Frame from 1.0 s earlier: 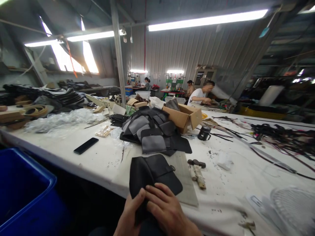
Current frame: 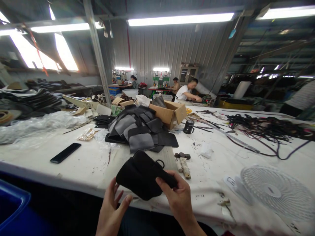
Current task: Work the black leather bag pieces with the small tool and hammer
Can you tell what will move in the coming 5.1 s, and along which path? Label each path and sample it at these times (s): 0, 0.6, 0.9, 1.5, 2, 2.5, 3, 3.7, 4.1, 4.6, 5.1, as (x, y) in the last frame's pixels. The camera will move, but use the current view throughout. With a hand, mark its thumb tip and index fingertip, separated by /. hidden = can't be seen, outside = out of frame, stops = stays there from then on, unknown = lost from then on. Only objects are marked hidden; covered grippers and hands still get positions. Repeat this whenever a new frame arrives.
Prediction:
black leather bag piece with D-ring: (144, 175) (166, 219) (173, 211) (165, 188) (167, 193) (168, 194) stops
small tape-wrapped punch tool: (179, 165) (179, 165) (179, 165) (179, 165) (178, 165) (180, 160) (166, 160) (163, 161) (160, 163) (161, 163) (165, 164)
hammer with wrapped handle: (185, 165) (185, 165) (185, 165) (185, 165) (185, 165) (185, 165) (185, 165) (185, 165) (185, 165) (183, 160) (186, 155)
left hand: (130, 192)/(116, 178) (150, 210)/(152, 213) (167, 216)/(166, 210) (157, 180)/(160, 169) (167, 194)/(167, 178) (163, 190)/(168, 176) (162, 190)/(164, 176) (162, 189)/(164, 176) (163, 165)/(164, 161) (164, 164)/(166, 164) (164, 166)/(166, 167)
right hand: (158, 178)/(160, 178) (181, 214)/(171, 208) (183, 207)/(181, 198) (172, 173)/(176, 170) (177, 167)/(179, 165) (179, 163)/(177, 158) (165, 160)/(165, 152) (163, 162)/(160, 156) (164, 161)/(159, 157) (177, 159)/(181, 154) (183, 155)/(183, 154)

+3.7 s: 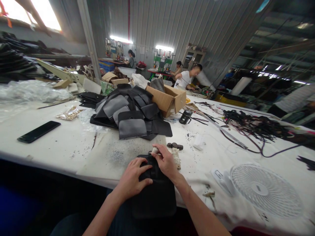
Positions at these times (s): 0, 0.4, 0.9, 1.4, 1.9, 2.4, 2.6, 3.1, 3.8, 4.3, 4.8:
black leather bag piece with D-ring: (155, 187) (154, 186) (154, 186) (154, 186) (154, 186) (154, 186) (154, 186) (152, 183) (153, 183) (196, 220) hidden
small tape-wrapped punch tool: (155, 151) (151, 153) (151, 153) (155, 154) (152, 157) (152, 155) (153, 154) (153, 153) (116, 143) (109, 148) (102, 152)
hammer with wrapped handle: (176, 153) (176, 153) (176, 151) (179, 147) (161, 147) (168, 148) (184, 141) (179, 159) stops
left hand: (149, 181)/(153, 167) (153, 156)/(156, 151) (155, 155)/(157, 155) (155, 156)/(157, 158) (154, 156)/(156, 158) (154, 157)/(155, 160) (154, 156)/(154, 160) (156, 156)/(158, 154) (123, 144)/(121, 142) unknown
right hand: (154, 154)/(152, 147) (156, 152)/(150, 147) (169, 151)/(175, 145) (178, 147)/(177, 145) (163, 155)/(162, 141) (170, 155)/(170, 141) (183, 148)/(186, 134) (163, 169)/(159, 162) (152, 174)/(159, 152) (208, 211)/(205, 196) unknown

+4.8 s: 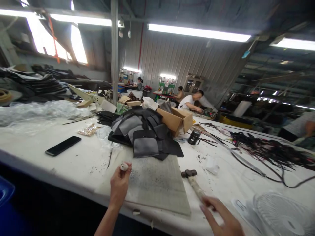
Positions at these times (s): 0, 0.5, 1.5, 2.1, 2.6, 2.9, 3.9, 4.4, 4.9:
black leather bag piece with D-ring: (148, 145) (147, 150) (148, 159) (147, 162) (237, 218) outside (167, 209) (168, 207) (168, 206)
small tape-wrapped punch tool: (124, 168) (126, 169) (125, 168) (121, 170) (121, 169) (123, 169) (149, 167) (165, 166) (164, 164)
left hand: (131, 167)/(130, 165) (132, 167)/(131, 166) (130, 166)/(130, 165) (127, 167)/(126, 168) (127, 168)/(127, 168) (129, 168)/(127, 167) (157, 170)/(153, 167) (171, 171)/(168, 171) (171, 169)/(167, 171)

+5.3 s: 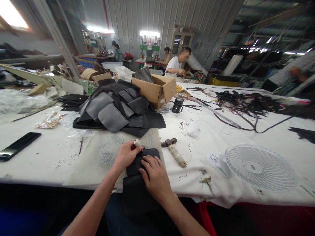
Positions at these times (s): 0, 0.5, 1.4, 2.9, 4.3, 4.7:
small tape-wrapped punch tool: (137, 144) (138, 145) (142, 150) (141, 149) (51, 158) (53, 157)
hammer with wrapped handle: (175, 152) (175, 152) (159, 147) (174, 151) stops
left hand: (143, 147)/(140, 150) (143, 148)/(141, 151) (143, 153)/(144, 154) (143, 152)/(144, 154) (61, 156)/(63, 155) (62, 156)/(64, 155)
right hand: (142, 169)/(140, 161) (142, 170)/(139, 162) (160, 154)/(160, 143) (153, 166)/(148, 159) unknown

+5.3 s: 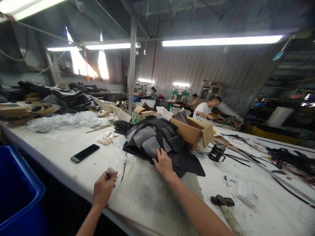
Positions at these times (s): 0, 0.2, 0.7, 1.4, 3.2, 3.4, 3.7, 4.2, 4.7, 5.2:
black leather bag piece with D-ring: (153, 147) (157, 144) (166, 162) (188, 202) outside outside outside outside outside outside
small tape-wrapped punch tool: (111, 172) (111, 173) (110, 174) (111, 172) (111, 175) (111, 173) (114, 173) (182, 186) (186, 190) (186, 188)
left hand: (117, 173)/(115, 176) (117, 173)/(114, 178) (117, 174)/(114, 178) (119, 174)/(115, 178) (118, 175)/(114, 179) (119, 175)/(115, 179) (121, 174)/(118, 175) (191, 195)/(187, 194) (193, 196)/(189, 196) (193, 196)/(190, 198)
right hand: (154, 159)/(157, 150) (163, 150)/(163, 152) unknown

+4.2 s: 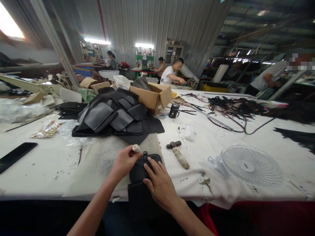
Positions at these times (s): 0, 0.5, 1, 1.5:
small tape-wrapped punch tool: (135, 149) (141, 150) (141, 149) (143, 151)

